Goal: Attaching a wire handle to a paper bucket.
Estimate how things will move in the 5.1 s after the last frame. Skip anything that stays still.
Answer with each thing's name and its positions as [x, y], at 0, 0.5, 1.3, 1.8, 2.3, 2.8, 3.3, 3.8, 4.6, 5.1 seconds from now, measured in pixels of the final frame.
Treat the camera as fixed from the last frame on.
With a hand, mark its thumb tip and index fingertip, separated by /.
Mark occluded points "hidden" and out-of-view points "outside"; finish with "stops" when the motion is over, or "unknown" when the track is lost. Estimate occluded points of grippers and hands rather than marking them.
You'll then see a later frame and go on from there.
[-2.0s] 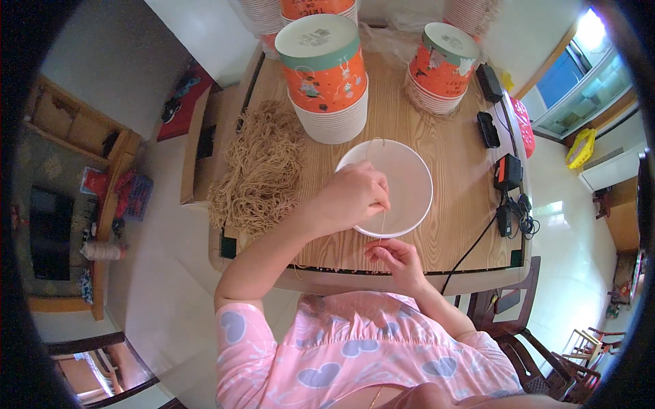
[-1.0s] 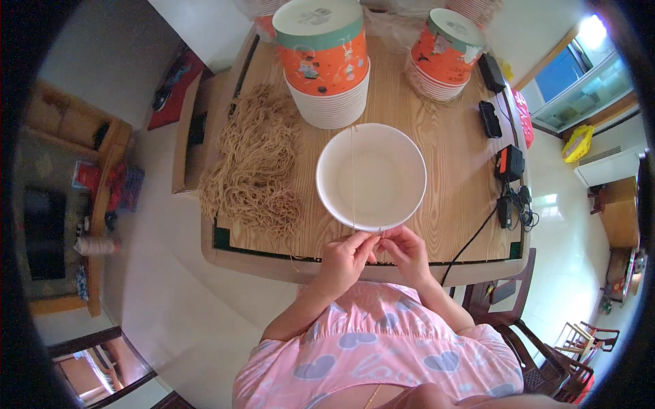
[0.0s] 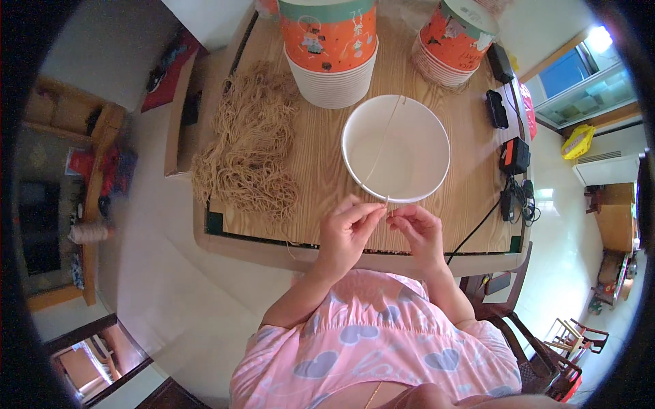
tan twine handle string: [370, 172] [356, 164] [358, 163] [358, 161] [354, 160] [354, 165] [359, 171] [363, 169] stops

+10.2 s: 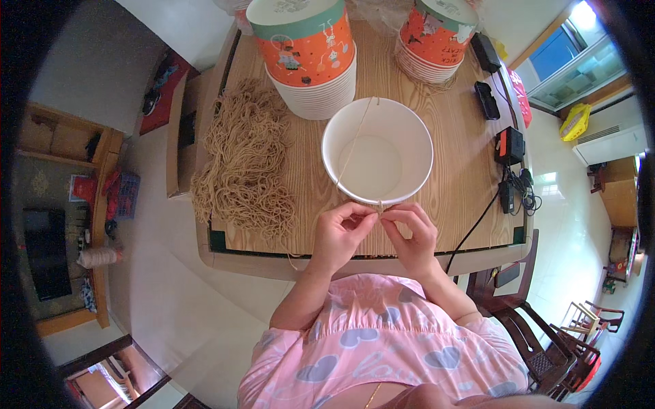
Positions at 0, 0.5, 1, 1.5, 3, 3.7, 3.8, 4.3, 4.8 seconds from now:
right hand: [387, 221]/[390, 216] [389, 216]/[385, 211] [386, 217]/[386, 213] [391, 212]/[391, 207] [391, 218]/[390, 216] [388, 220]/[389, 217] [385, 223]/[386, 218] [380, 222]/[382, 215] [376, 219]/[375, 212]

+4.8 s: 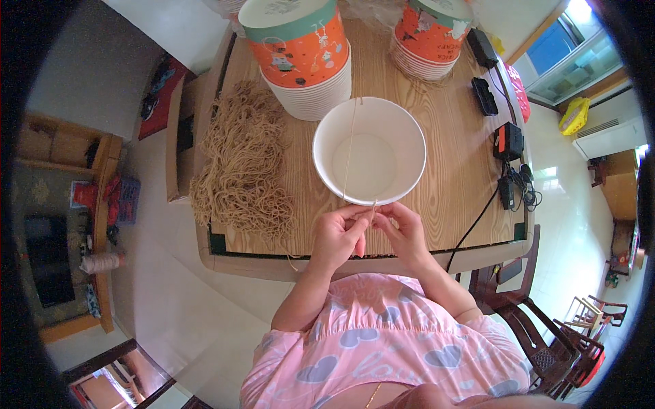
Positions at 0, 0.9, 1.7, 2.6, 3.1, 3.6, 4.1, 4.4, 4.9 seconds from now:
right hand: [374, 218]/[373, 212] [382, 214]/[378, 213] [382, 217]/[384, 211] [378, 221]/[383, 215] [384, 226]/[387, 218] [384, 218]/[382, 215] stops

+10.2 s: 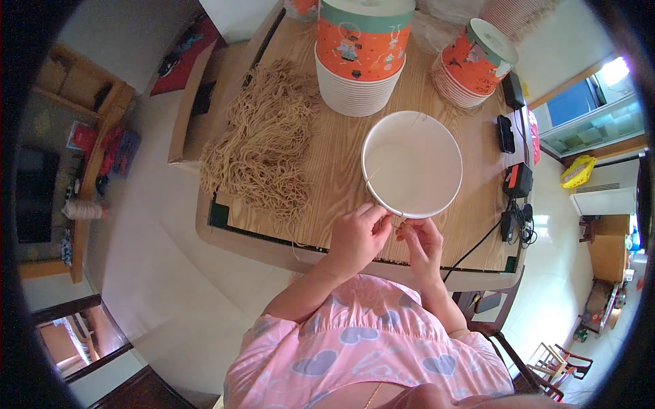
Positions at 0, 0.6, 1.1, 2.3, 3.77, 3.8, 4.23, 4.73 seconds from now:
left hand: [389, 219]/[388, 212] [391, 227]/[392, 220] [391, 224]/[390, 218] [401, 218]/[401, 216] [400, 221]/[404, 218] stops

